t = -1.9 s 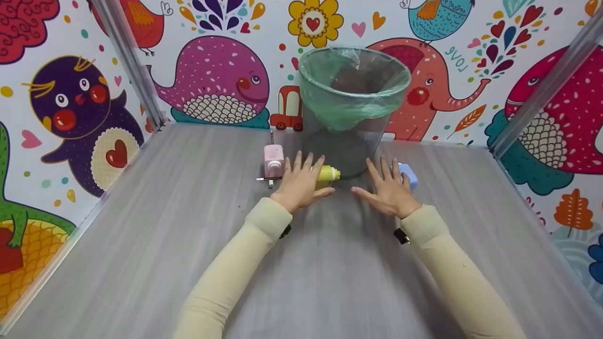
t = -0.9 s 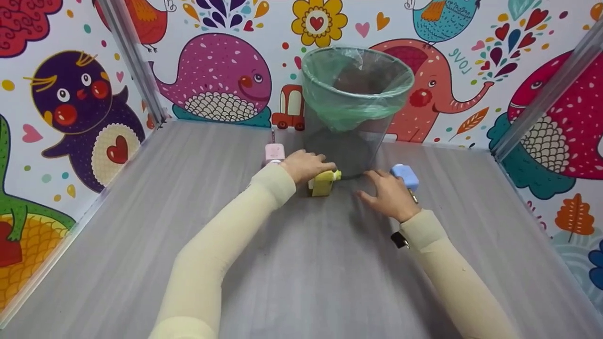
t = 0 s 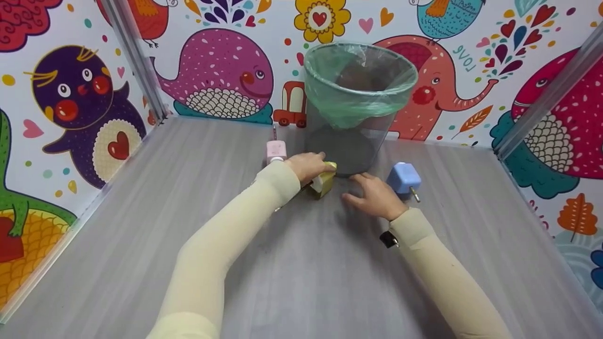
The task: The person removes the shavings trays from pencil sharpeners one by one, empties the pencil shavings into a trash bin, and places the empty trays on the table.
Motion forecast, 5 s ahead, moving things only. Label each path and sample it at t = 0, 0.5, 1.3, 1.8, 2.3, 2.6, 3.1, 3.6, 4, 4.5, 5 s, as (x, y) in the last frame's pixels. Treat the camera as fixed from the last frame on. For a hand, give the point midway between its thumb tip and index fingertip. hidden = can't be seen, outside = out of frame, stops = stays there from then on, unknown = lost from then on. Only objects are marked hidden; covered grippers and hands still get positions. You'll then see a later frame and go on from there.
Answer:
translucent yellowish shavings tray: hidden (315, 195) (323, 195) (329, 193) (333, 191) (333, 191) (334, 190) (335, 188) stops
right hand: (345, 192) (346, 191) (350, 188) (340, 189) (341, 196) (339, 196) (334, 190) (336, 191) (335, 190) stops

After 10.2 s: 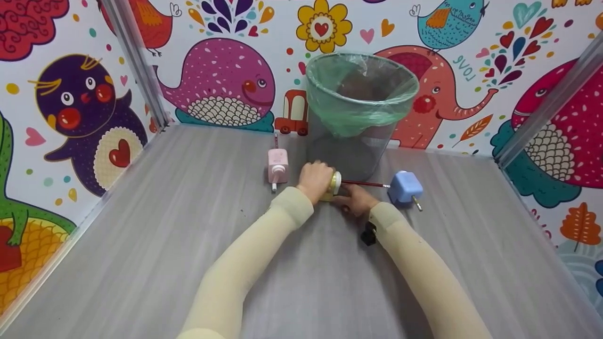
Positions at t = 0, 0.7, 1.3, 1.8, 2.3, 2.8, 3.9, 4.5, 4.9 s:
translucent yellowish shavings tray: (339, 193) (339, 193) (342, 193) (343, 193) (345, 195) (349, 196) (352, 198) (355, 191) (359, 179)
right hand: (330, 197) (332, 198) (335, 198) (338, 197) (347, 197) (355, 200) (357, 203) (360, 195) (365, 184)

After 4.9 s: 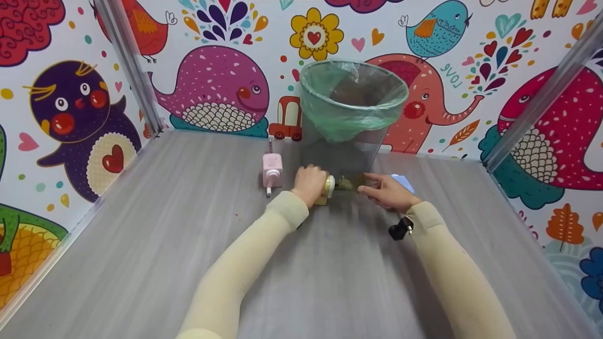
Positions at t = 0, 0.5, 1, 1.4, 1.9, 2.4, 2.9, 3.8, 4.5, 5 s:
translucent yellowish shavings tray: (352, 183) (358, 173) (356, 159) (364, 137) (377, 105) (388, 82) (385, 83) (372, 90) stops
right hand: (358, 188) (363, 179) (362, 166) (370, 142) (384, 108) (390, 89) (386, 85) (375, 88) stops

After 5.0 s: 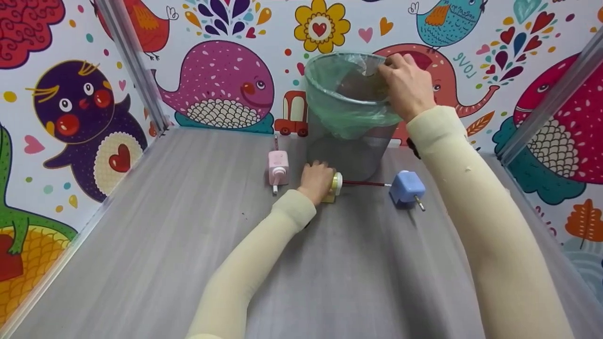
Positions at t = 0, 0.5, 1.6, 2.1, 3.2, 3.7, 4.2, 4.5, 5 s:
translucent yellowish shavings tray: (378, 82) (377, 82) (378, 80) (376, 81) (376, 83) (377, 82) (380, 82) (383, 81) (402, 78)
right hand: (381, 80) (380, 78) (385, 76) (383, 83) (384, 82) (385, 84) (385, 80) (387, 78) (402, 84)

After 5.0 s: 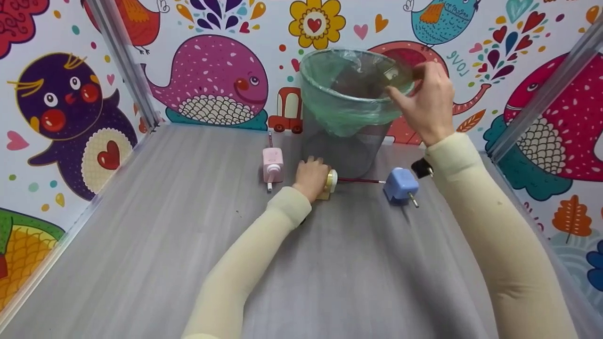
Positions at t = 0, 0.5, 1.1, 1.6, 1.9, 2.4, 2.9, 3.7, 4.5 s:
translucent yellowish shavings tray: (398, 75) (382, 138) (369, 191) (366, 197) (366, 196) stops
right hand: (398, 81) (388, 146) (369, 201) (367, 210) (367, 209) (364, 205) (360, 204) (362, 203) (371, 199)

